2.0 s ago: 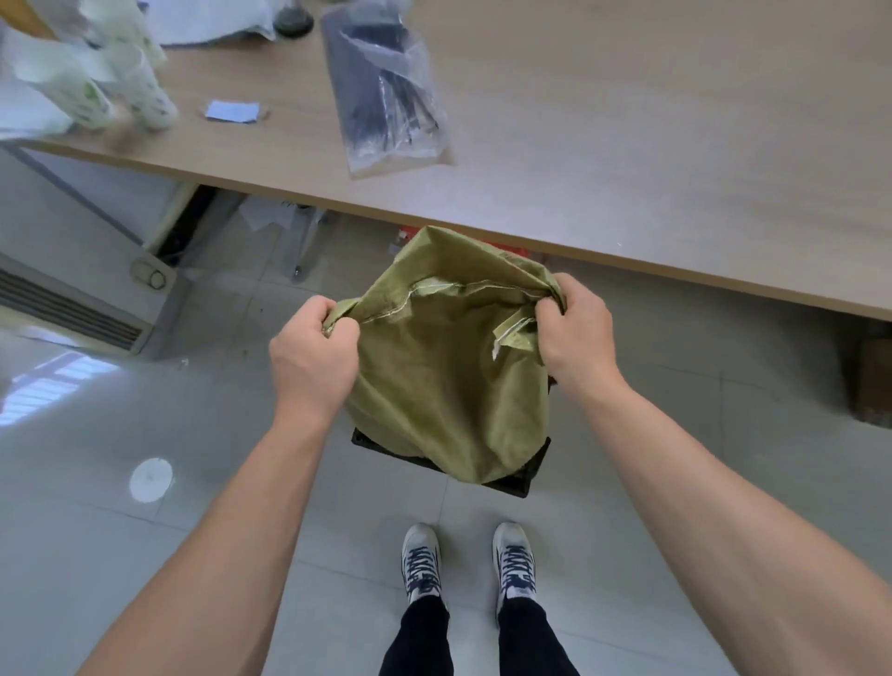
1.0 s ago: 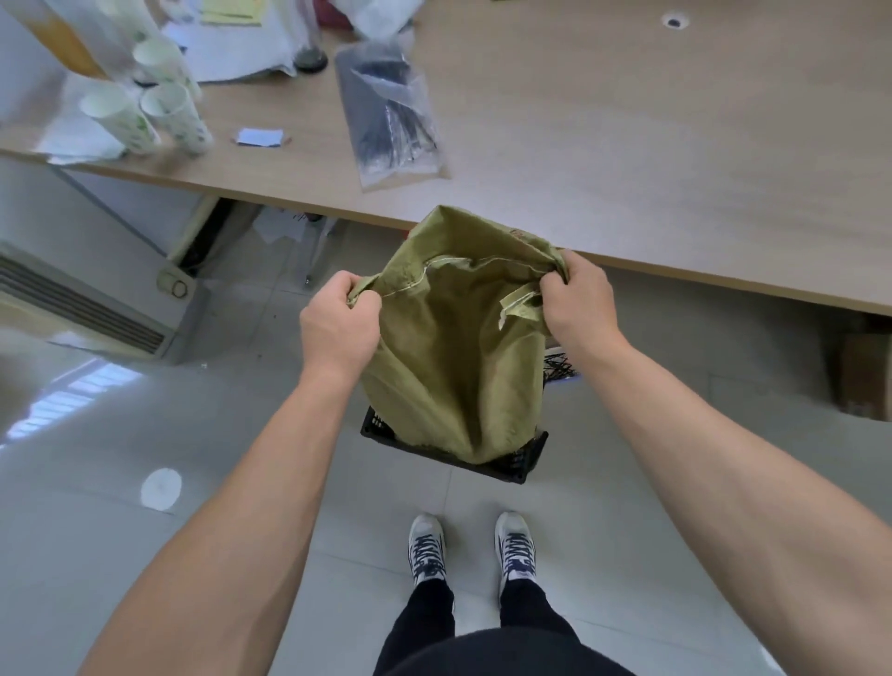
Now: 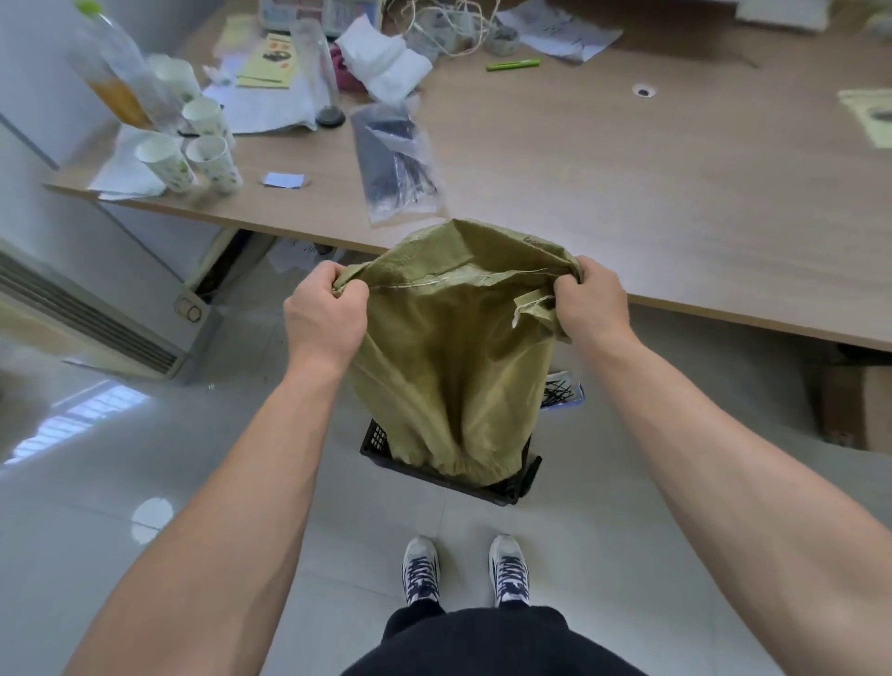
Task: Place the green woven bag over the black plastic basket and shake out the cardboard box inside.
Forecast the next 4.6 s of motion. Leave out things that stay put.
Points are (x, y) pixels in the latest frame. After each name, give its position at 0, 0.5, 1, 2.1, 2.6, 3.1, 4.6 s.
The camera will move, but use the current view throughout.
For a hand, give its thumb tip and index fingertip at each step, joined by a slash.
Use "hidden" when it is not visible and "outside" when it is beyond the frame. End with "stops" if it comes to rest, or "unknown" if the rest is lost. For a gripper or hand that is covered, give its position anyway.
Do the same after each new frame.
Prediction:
green woven bag: (453, 351) (452, 362) (452, 337) (440, 281) (432, 259) (444, 246) (473, 258)
left hand: (352, 287)/(361, 295) (336, 289)/(345, 293) (326, 223)/(331, 235) (314, 102)/(303, 110) (166, 110)/(128, 18) outside outside
right hand: (572, 287)/(551, 289) (575, 284)/(560, 290) (591, 248)/(570, 238) (589, 132)/(574, 122) (693, 72)/(684, 24) (751, 32)/outside (533, 14)/(524, 31)

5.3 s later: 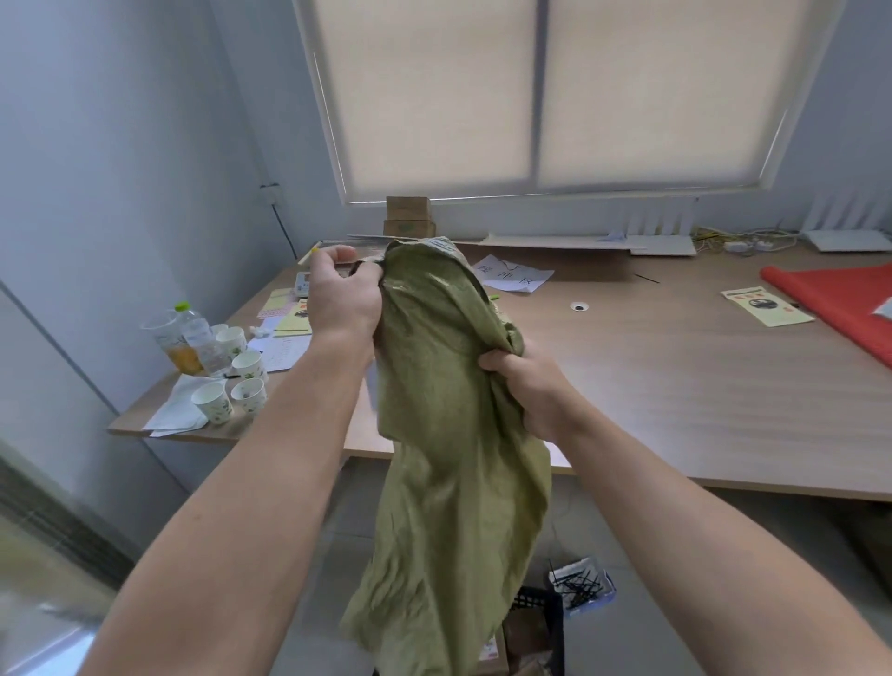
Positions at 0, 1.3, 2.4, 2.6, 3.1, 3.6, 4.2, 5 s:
green woven bag: (449, 453) (478, 468) (433, 459) (451, 458) (462, 448) (430, 449) (478, 454) (462, 460)
left hand: (371, 259)/(358, 252) (469, 373)/(404, 282) (413, 321)/(406, 321) (380, 317)/(401, 313) (398, 352)/(401, 343) (398, 338)/(412, 354) (411, 393)/(405, 330) (410, 345)/(356, 307)
right hand: (481, 364)/(468, 344) (479, 324)/(495, 311) (490, 349)/(484, 309) (509, 337)/(503, 317) (471, 327)/(520, 242) (480, 390)/(464, 323) (493, 337)/(499, 285) (507, 345)/(537, 281)

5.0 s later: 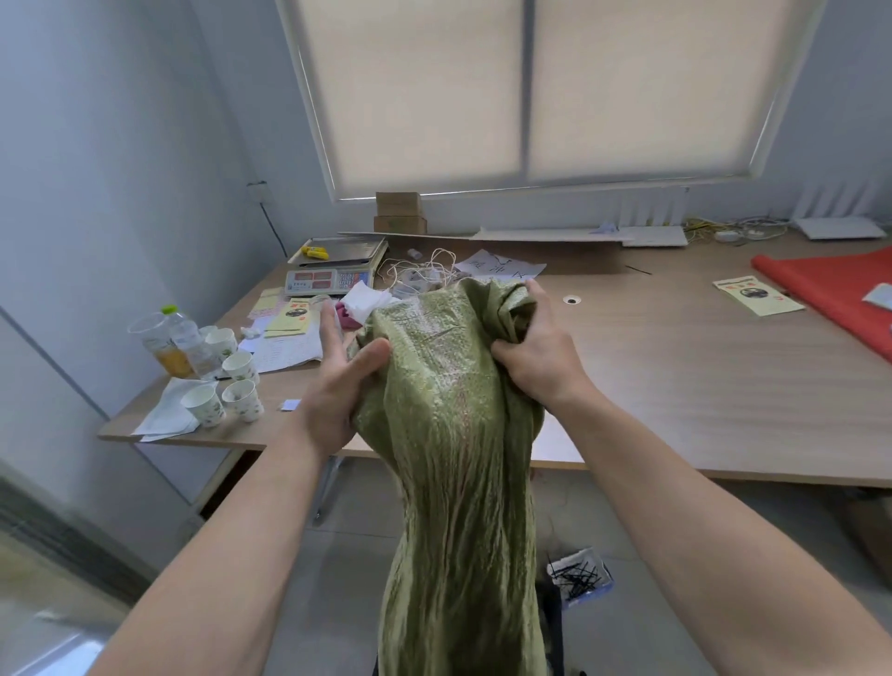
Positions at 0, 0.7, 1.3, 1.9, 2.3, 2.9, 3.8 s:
green woven bag: (453, 460) (468, 462) (460, 449) (460, 444) (470, 443) (449, 443) (438, 393)
left hand: (395, 346)/(342, 307) (375, 362)/(393, 339) (386, 333)/(389, 310) (377, 356)/(384, 331) (377, 327)/(361, 308) (377, 364)/(387, 353) (381, 384)/(380, 356)
right hand: (496, 342)/(525, 276) (454, 398)/(462, 265) (480, 353)/(478, 322) (451, 376)/(500, 255) (485, 338)/(508, 257) (463, 370)/(484, 254) (496, 355)/(487, 322)

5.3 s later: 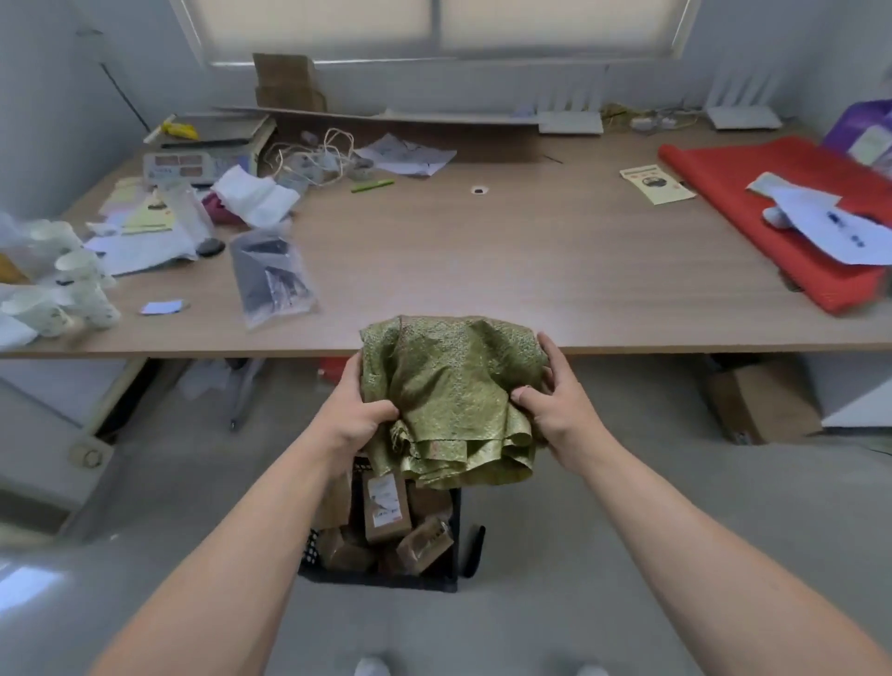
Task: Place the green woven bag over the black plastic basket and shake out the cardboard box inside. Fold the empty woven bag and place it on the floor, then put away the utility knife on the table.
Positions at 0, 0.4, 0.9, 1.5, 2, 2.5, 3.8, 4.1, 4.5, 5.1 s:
green woven bag: (453, 397) (547, 523) (526, 597) (502, 616) (503, 624) (508, 623) (510, 611) stops
black and green utility knife: (474, 552) (474, 552) (474, 552) (474, 552) (474, 552) (474, 552) (480, 547) (483, 553) (490, 548) (519, 535)
left hand: (391, 418)/(380, 353) (491, 544)/(467, 499) (491, 605)/(478, 572) (473, 620)/(462, 601) (474, 616)/(447, 592) (481, 585)/(477, 578) (480, 556)/(481, 552) (477, 543)/(476, 555) (482, 534)/(491, 550) (511, 514)/(524, 540)
right hand: (513, 395)/(534, 333) (575, 522)/(573, 487) (547, 596)/(550, 581) (518, 619)/(525, 596) (515, 590)/(529, 591) (509, 575)/(516, 572) (494, 559)/(490, 551) (497, 563)/(489, 557) (501, 559)/(492, 551) (540, 547)/(527, 534)

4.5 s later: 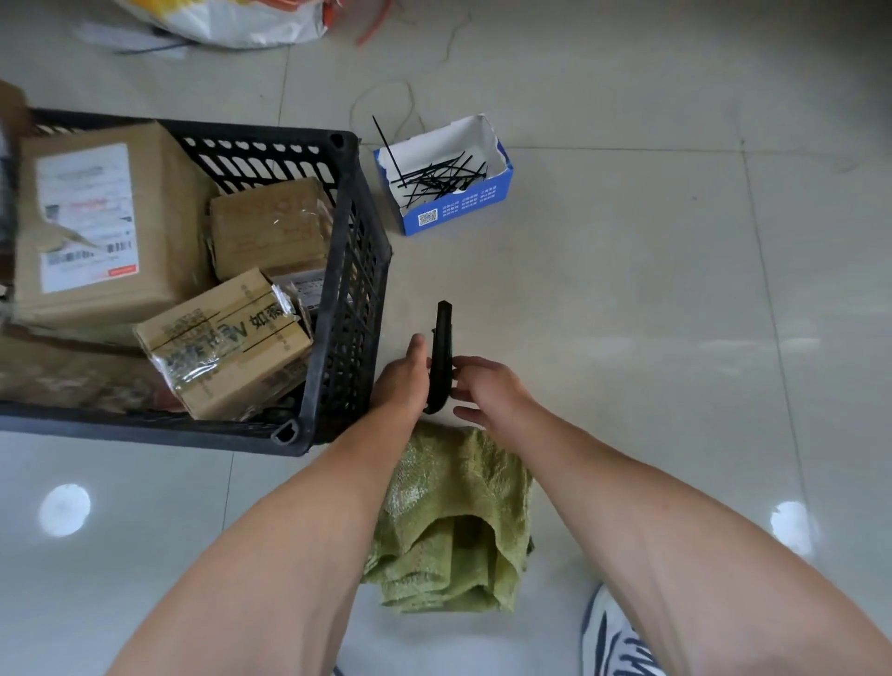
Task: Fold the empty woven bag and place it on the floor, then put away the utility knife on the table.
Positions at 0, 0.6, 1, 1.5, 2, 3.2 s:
black and green utility knife: (440, 358) (496, 330) hidden hidden hidden hidden
left hand: (415, 329)/(440, 362) (478, 136)/(539, 329) unknown
right hand: (459, 383)/(441, 365) (652, 366)/(563, 295) unknown

